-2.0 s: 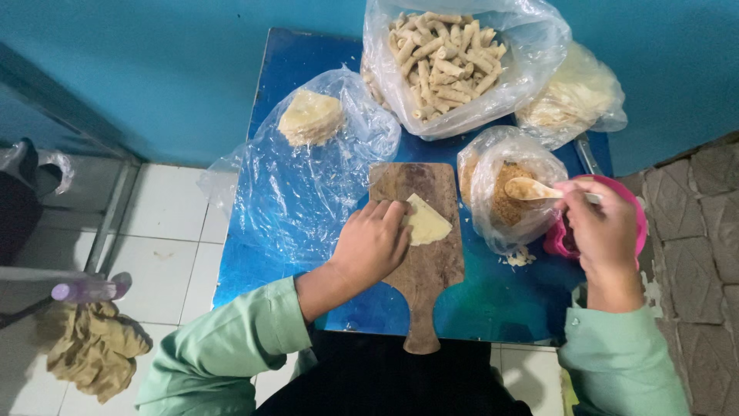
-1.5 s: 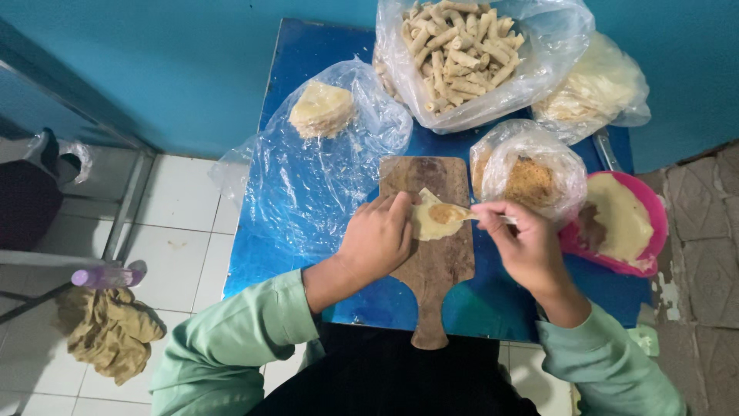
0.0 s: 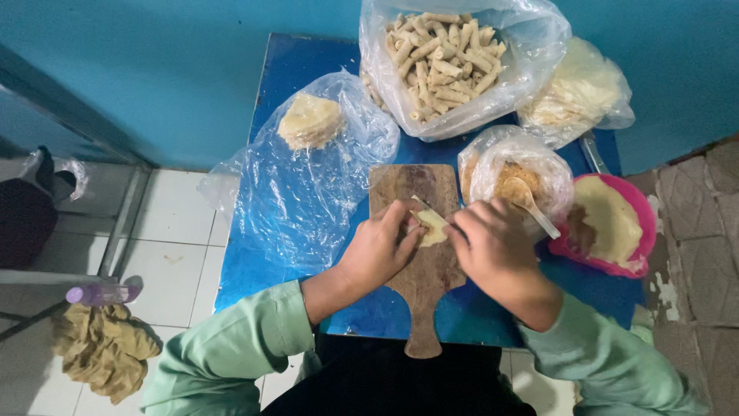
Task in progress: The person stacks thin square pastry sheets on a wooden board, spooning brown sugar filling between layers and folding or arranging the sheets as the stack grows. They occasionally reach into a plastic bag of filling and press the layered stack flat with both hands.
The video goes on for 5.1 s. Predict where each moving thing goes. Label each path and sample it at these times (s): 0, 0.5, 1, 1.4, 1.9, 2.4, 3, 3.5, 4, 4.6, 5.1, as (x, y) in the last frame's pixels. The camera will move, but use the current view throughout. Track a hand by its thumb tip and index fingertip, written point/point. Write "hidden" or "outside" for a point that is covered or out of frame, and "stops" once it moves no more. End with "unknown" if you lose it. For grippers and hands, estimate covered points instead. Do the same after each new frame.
filled pastry wrapper: (430, 224) (426, 218) (422, 216) (421, 216) (419, 213) (419, 210) (419, 212) (417, 209) (411, 203) hidden hidden
left hand: (418, 230)/(415, 207) (417, 232)/(415, 212) (413, 238)/(418, 228) (425, 253)/(417, 226) (416, 227)/(409, 221) (411, 227)/(412, 222) (402, 219)/(407, 213) (401, 227)/(407, 212) (402, 218)/(398, 207) (404, 219)/(394, 213) (402, 223)/(396, 214)
right hand: (448, 228)/(454, 221) (440, 233)/(447, 221) (439, 231)/(439, 217) (435, 237)/(434, 229) (430, 224)/(435, 223) (437, 226)/(430, 218) (428, 215)/(432, 209) (432, 213)/(426, 207) (431, 222)/(416, 199) (473, 155)/(465, 141) (530, 235)/(555, 202)

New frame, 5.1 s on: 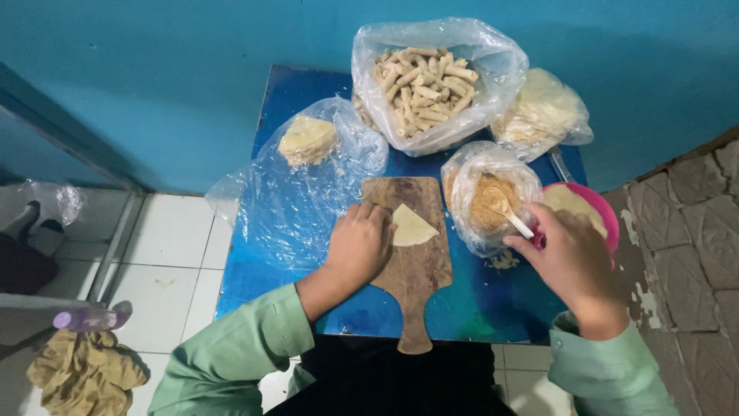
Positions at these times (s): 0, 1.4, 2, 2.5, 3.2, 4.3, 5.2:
white plastic spoon: (509, 214) (436, 222) (505, 212) (513, 212) stops
filled pastry wrapper: (411, 226) (413, 224) (417, 219) (421, 218) (412, 215) stops
right hand: (507, 235)/(527, 205) (459, 225)/(450, 216) (528, 219)/(522, 209) (439, 230)/(442, 221) (430, 229)/(427, 215) (415, 226)/(418, 224) (417, 219)/(417, 215)

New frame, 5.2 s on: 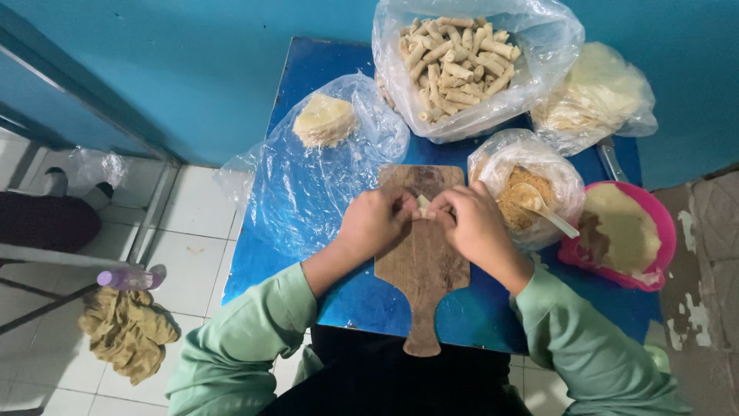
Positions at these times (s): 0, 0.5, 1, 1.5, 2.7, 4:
clear plastic pastry bag: (318, 173) (318, 173) (318, 173) (318, 173) (348, 225) (372, 199)
stack of pastry sheets: hidden hidden hidden hidden (302, 224) (326, 198)
stack of triangular pastry sheets: (324, 119) (324, 119) (324, 119) (324, 119) hidden (380, 214)
filled pastry wrapper: (423, 208) (420, 208) (421, 202) (416, 193) hidden hidden
left hand: (412, 212)/(408, 211) (412, 216)/(411, 207) (412, 211)/(408, 205) (380, 214)/(387, 196) (389, 336)/(394, 304) (324, 232)/(333, 212)
right hand: (436, 213)/(436, 209) (432, 210)/(430, 205) (429, 207)/(426, 199) (433, 200)/(417, 182) (360, 242)/(340, 218) (392, 224)/(389, 214)

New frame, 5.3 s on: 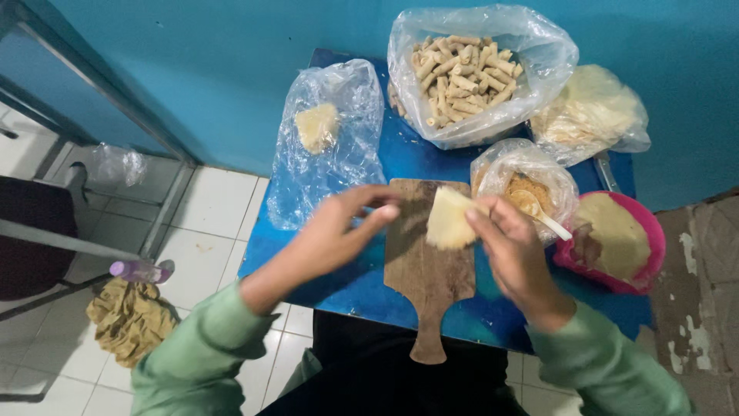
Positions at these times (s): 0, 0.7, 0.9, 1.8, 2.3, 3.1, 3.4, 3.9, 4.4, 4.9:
stack of triangular pastry sheets: (451, 218) (423, 184) (425, 184) (389, 166) (394, 166) (423, 184) stops
thin pastry sheet: hidden hidden hidden (445, 147) (405, 181) (408, 189) stops
left hand: (385, 219)/(389, 202) (425, 207)/(435, 186) (413, 197)/(434, 191) (364, 174)/(389, 161) (367, 171)/(395, 158) (396, 185)/(427, 179) (420, 201)/(434, 183) (420, 207)/(430, 176) (423, 215)/(435, 182) (422, 213)/(430, 179)
right hand: (469, 212)/(462, 211) (429, 205)/(428, 182) (420, 210)/(428, 184) (457, 178)/(460, 180) (424, 202)/(422, 187) (421, 211)/(427, 191) (435, 201)/(436, 193) (427, 210)/(431, 199) (437, 215)/(438, 197) (432, 207)/(434, 196)

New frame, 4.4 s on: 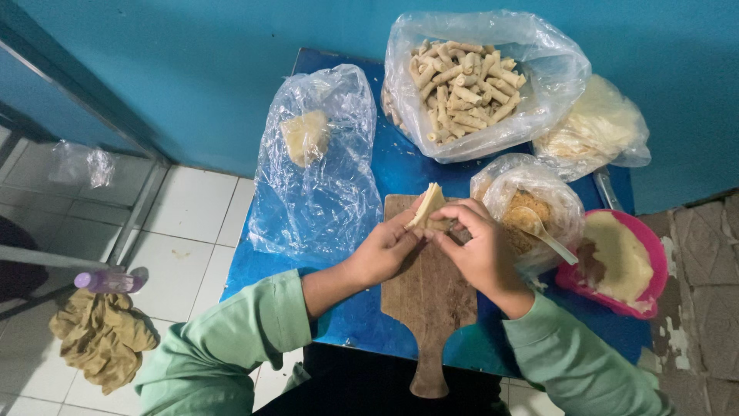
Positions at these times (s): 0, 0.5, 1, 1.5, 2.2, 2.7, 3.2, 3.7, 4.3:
stack of triangular pastry sheets: (427, 206) (425, 205) (386, 181) (391, 184) (423, 212) (392, 185) (393, 187) (427, 210) (413, 203)
thin pastry sheet: hidden hidden (446, 199) (413, 220) (427, 228) (427, 228) hidden hidden hidden
thin pastry sheet: hidden hidden hidden hidden hidden (442, 207) (420, 226) (426, 246) (426, 246)
left hand: (421, 235)/(433, 198) (421, 233)/(428, 195) (380, 203)/(376, 169) (385, 202)/(384, 171) (425, 231)/(429, 202) (386, 199)/(386, 172) (388, 198)/(387, 171) (415, 228)/(426, 195) (407, 212)/(409, 180)
right hand: (438, 236)/(439, 218) (433, 229)/(435, 217) (457, 217)/(460, 215) (419, 245)/(424, 237) (425, 239)/(435, 219) (458, 214)/(462, 213) (423, 251)/(427, 245) (433, 237)/(436, 221) (483, 201)/(476, 203)

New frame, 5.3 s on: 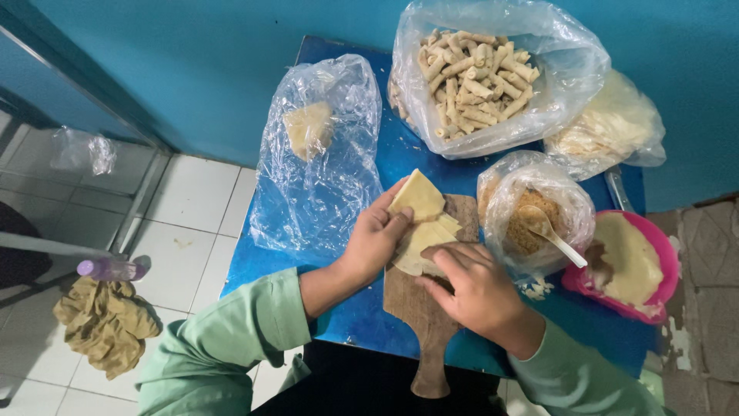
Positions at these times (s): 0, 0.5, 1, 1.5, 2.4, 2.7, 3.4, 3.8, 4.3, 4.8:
stack of triangular pastry sheets: (417, 198) (440, 217) (418, 200) (415, 195) (445, 220) (445, 221) (425, 213) (412, 198) (439, 221) (442, 232)
thin pastry sheet: hidden hidden (485, 206) (425, 245) (433, 265) (433, 265) (433, 265) hidden hidden hidden
thin pastry sheet: hidden hidden hidden hidden hidden hidden (482, 206) (429, 252) (426, 275) (426, 275)
left hand: (412, 210)/(413, 179) (427, 240)/(437, 198) (404, 217)/(408, 179) (403, 212)/(408, 174) (430, 247)/(440, 199) (428, 251)/(439, 200) (418, 220)/(420, 188) (407, 207)/(403, 177) (420, 239)/(436, 196) (437, 257)/(443, 209)
right hand: (422, 283)/(428, 257) (449, 240)/(452, 230) (505, 203)/(500, 205) (430, 276)/(430, 269) (446, 247)/(457, 231) (453, 241)/(454, 232) (512, 217)/(506, 217) (435, 287)/(434, 280) (430, 283)/(436, 273) (458, 252)/(458, 245)

